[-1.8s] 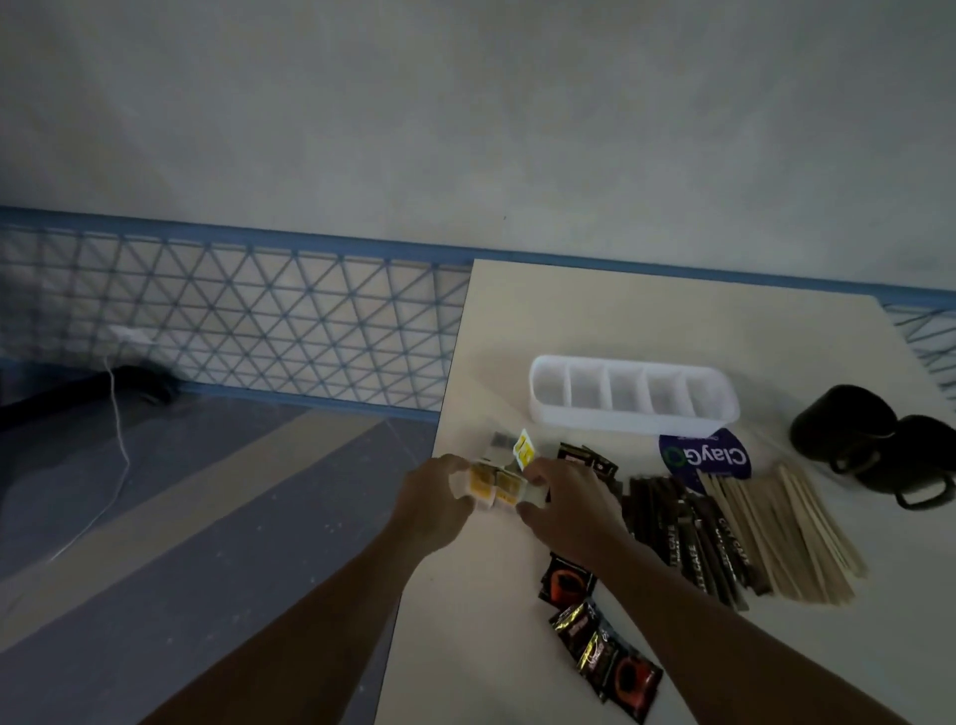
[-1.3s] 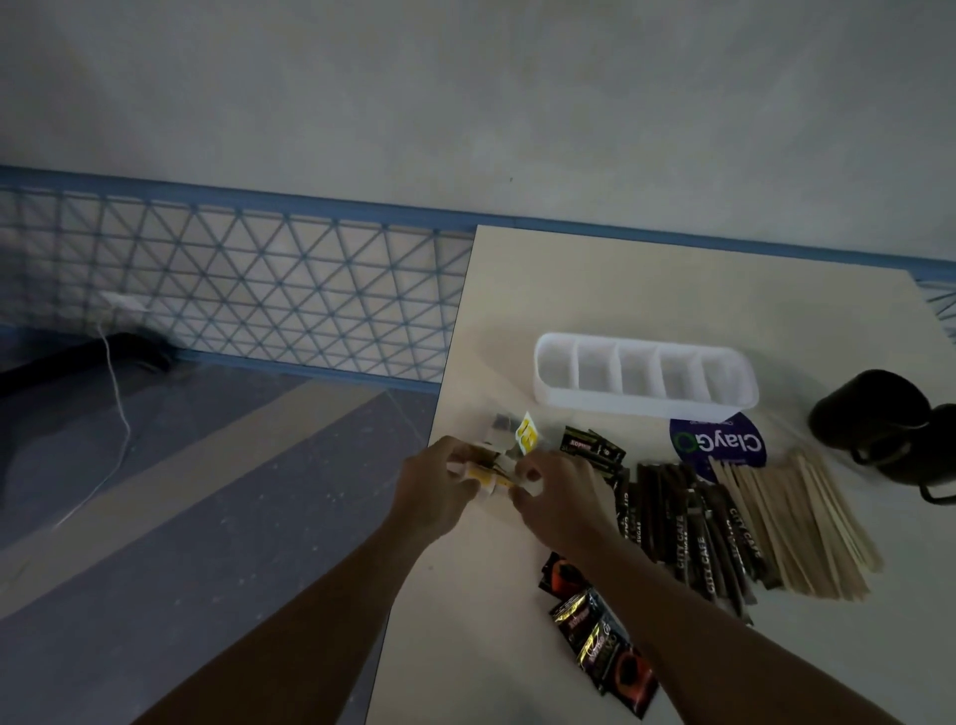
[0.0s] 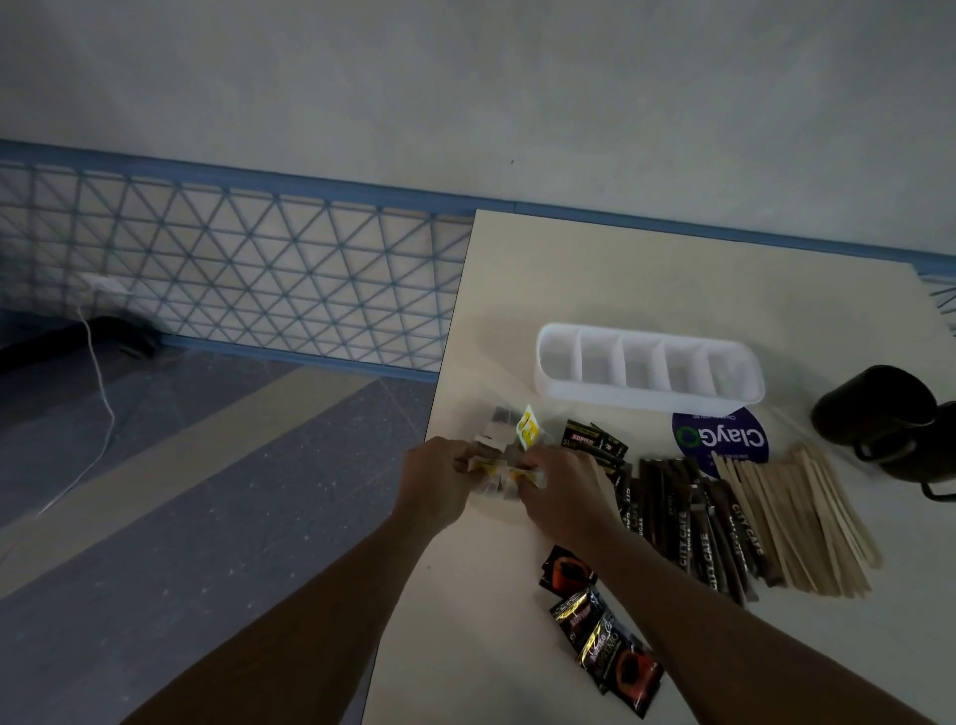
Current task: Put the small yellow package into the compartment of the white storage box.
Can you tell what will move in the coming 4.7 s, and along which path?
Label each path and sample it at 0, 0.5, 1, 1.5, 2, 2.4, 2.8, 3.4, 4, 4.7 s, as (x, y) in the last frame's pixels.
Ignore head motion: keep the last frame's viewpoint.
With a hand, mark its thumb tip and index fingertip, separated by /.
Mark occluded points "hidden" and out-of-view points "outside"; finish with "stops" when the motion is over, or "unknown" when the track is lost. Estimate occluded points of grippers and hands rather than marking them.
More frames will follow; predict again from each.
small yellow tea packet: (484, 472) (477, 459) (566, 349) (564, 354) (563, 361) stops
small yellow tea packet: (512, 477) (542, 458) (614, 353) (602, 354) (596, 357) (595, 356) (594, 355) (597, 370) stops
left hand: (492, 473)/(490, 460) (483, 460)/(477, 452) (572, 338)/(562, 340) (559, 344)/(568, 339) (559, 339)/(572, 330) (553, 332)/(571, 328) (551, 329)/(569, 317) (543, 326)/(550, 311) (523, 427)/(500, 392) (500, 437)/(503, 398)
right hand: (521, 477)/(511, 457) (545, 448)/(542, 442) (621, 343)/(613, 343) (605, 346)/(594, 341) (608, 352)/(598, 345) (614, 347)/(599, 346) (608, 338)/(594, 334) (605, 332)/(593, 324) (543, 433)/(528, 394) (534, 434)/(527, 428)

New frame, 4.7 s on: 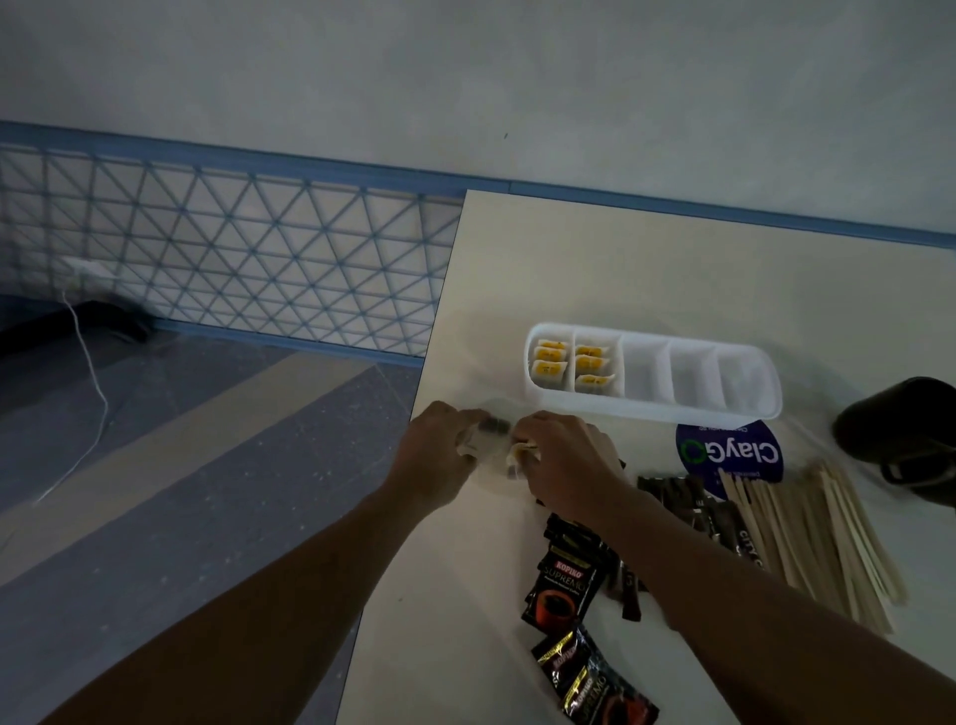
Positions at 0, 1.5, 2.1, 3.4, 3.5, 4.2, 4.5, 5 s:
small yellow tea packet: (487, 432) (482, 439) (485, 430) (555, 358) (557, 357) (562, 370) stops
small yellow tea packet: (518, 454) (513, 445) (514, 438) (597, 369) (595, 369) (586, 379) stops
left hand: (483, 454)/(488, 409) (493, 450)/(493, 402) (493, 433)/(486, 427) (540, 357)/(556, 350) (539, 357)/(558, 350) (559, 372)/(566, 354) (546, 363)/(557, 359) (544, 370)/(557, 359)
right hand: (520, 453)/(513, 445) (520, 426)/(511, 427) (512, 440)/(506, 411) (608, 377)/(595, 368) (609, 374)/(593, 364) (604, 375)/(585, 362) (600, 374)/(589, 370) (610, 379)/(590, 373)

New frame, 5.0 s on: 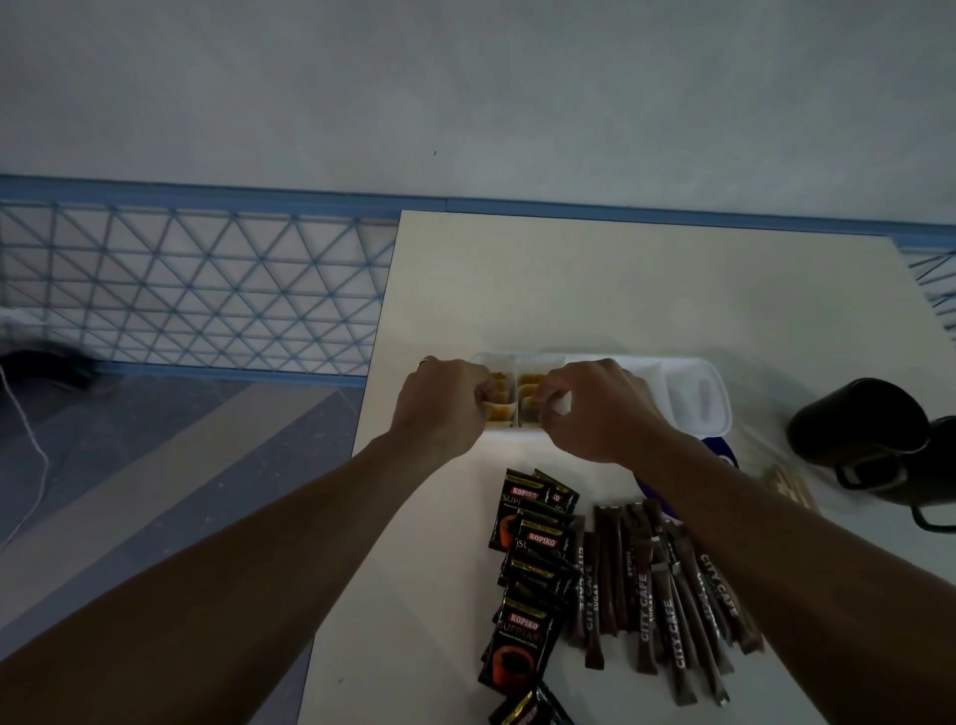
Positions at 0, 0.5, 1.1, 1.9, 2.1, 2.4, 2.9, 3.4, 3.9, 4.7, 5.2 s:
right hand: (552, 410)/(533, 404) (560, 405)/(532, 411) (552, 401)/(546, 421) (540, 415)/(545, 431) (540, 423)/(542, 419) (555, 428)/(536, 430) (540, 443)/(529, 431) (539, 442)/(534, 432) (551, 428)/(535, 417) (548, 426)/(515, 417) (549, 419)/(515, 422)

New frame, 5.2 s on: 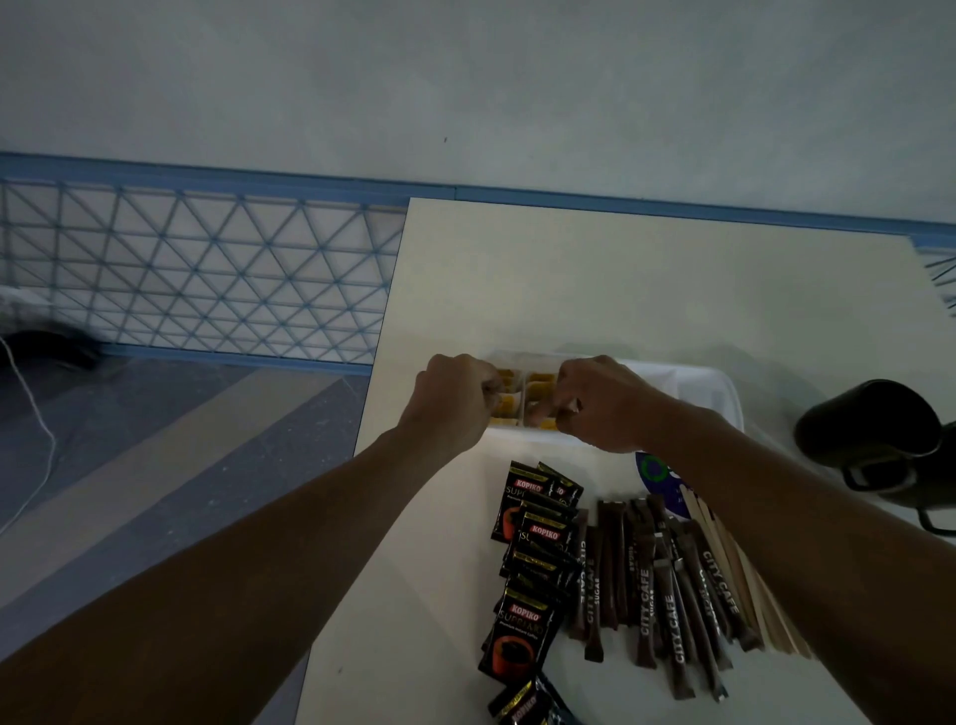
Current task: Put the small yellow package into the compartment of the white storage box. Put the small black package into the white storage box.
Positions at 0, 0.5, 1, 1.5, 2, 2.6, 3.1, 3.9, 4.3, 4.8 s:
bunch of black coffee sachets: (532, 701) (532, 701) (532, 701) (532, 701) (532, 701) (532, 701) (550, 696) (550, 714) (540, 646) (526, 586)
left hand: (486, 391)/(498, 382) (489, 399)/(501, 383) (486, 389)/(504, 384) (478, 400)/(507, 381) (485, 395)/(498, 370) (521, 532)/(505, 521) (528, 653)/(505, 593) (520, 649)/(500, 615) (514, 608)/(512, 593) (536, 671)/(510, 555)
right hand: (555, 412)/(521, 414) (552, 416)/(519, 408) (544, 397)/(540, 404) (555, 404)/(523, 380) (562, 397)/(550, 365) (574, 501)/(567, 470) outside/(542, 669) outside/(530, 703) (546, 664)/(547, 645) (551, 596)/(548, 561)

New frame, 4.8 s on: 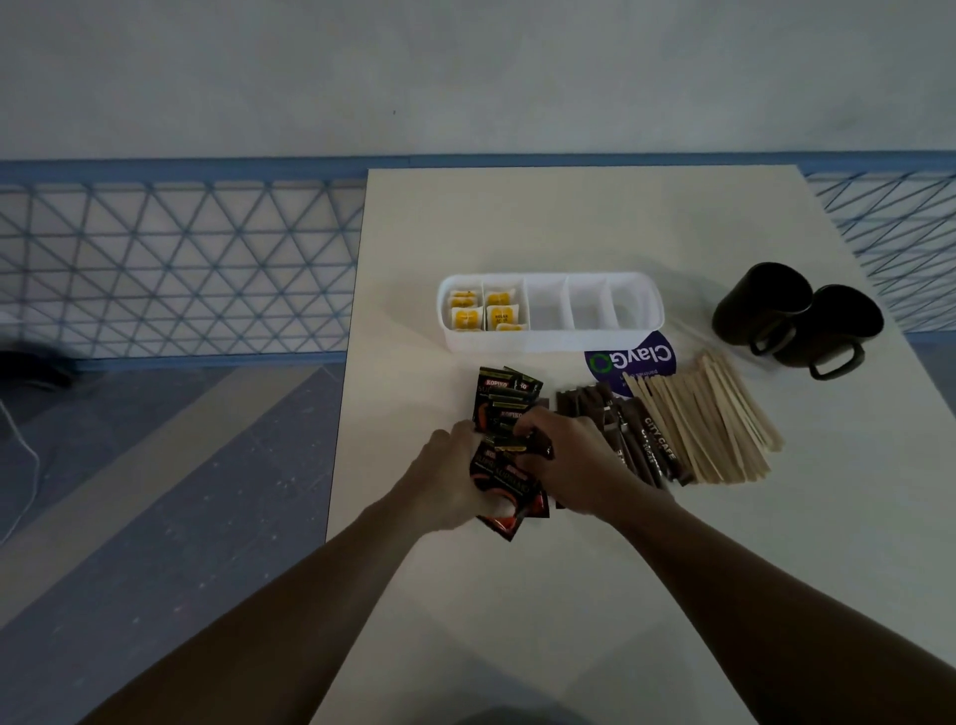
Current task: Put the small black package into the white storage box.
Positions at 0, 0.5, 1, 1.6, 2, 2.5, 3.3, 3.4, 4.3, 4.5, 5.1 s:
bunch of black coffee sachets: (508, 484) (504, 475) (500, 464) (490, 417) (502, 396) (497, 383) (512, 391) (515, 387) (515, 388) (517, 388) (545, 346)
left hand: (514, 509)/(486, 435) (503, 497)/(476, 437) (500, 496)/(482, 438) (516, 435)/(521, 393) (516, 408)/(528, 372) (518, 362)/(521, 341) (526, 327)/(553, 346) (505, 321)/(545, 347) (499, 317)/(552, 353) (534, 330)/(563, 356) (571, 346)/(575, 339)
right hand: (521, 455)/(516, 430) (516, 461)/(531, 403) (496, 472)/(509, 444) (506, 386)/(496, 337) (496, 431)/(508, 330) (507, 420)/(511, 325) (501, 436)/(496, 332) (500, 430)/(501, 329) (507, 436)/(509, 338) (512, 440)/(506, 329) (558, 332)/(556, 314)

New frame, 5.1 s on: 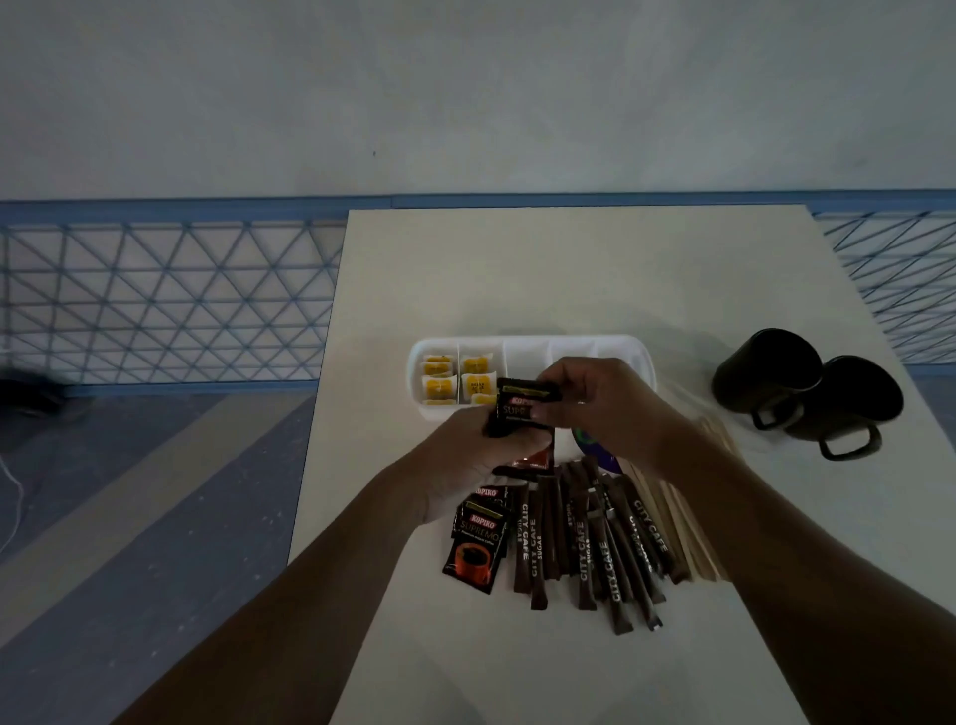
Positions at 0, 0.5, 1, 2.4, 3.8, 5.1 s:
bunch of black coffee sachets: (523, 423) (541, 355) (527, 344) (515, 367) stops
bunch of black coffee sachets: (481, 534) (481, 534) (481, 534) (481, 534) (488, 495) (496, 447)
left hand: (545, 441)/(552, 426) (531, 386)/(513, 348) (515, 420)/(496, 319) (517, 424)/(498, 333) (469, 507)/(451, 461) (489, 467)/(483, 443)
right hand: (533, 417)/(531, 397) (541, 371)/(540, 344) (532, 347)/(530, 333) (518, 373)/(502, 326) (480, 487)/(478, 429) (497, 429)/(482, 419)

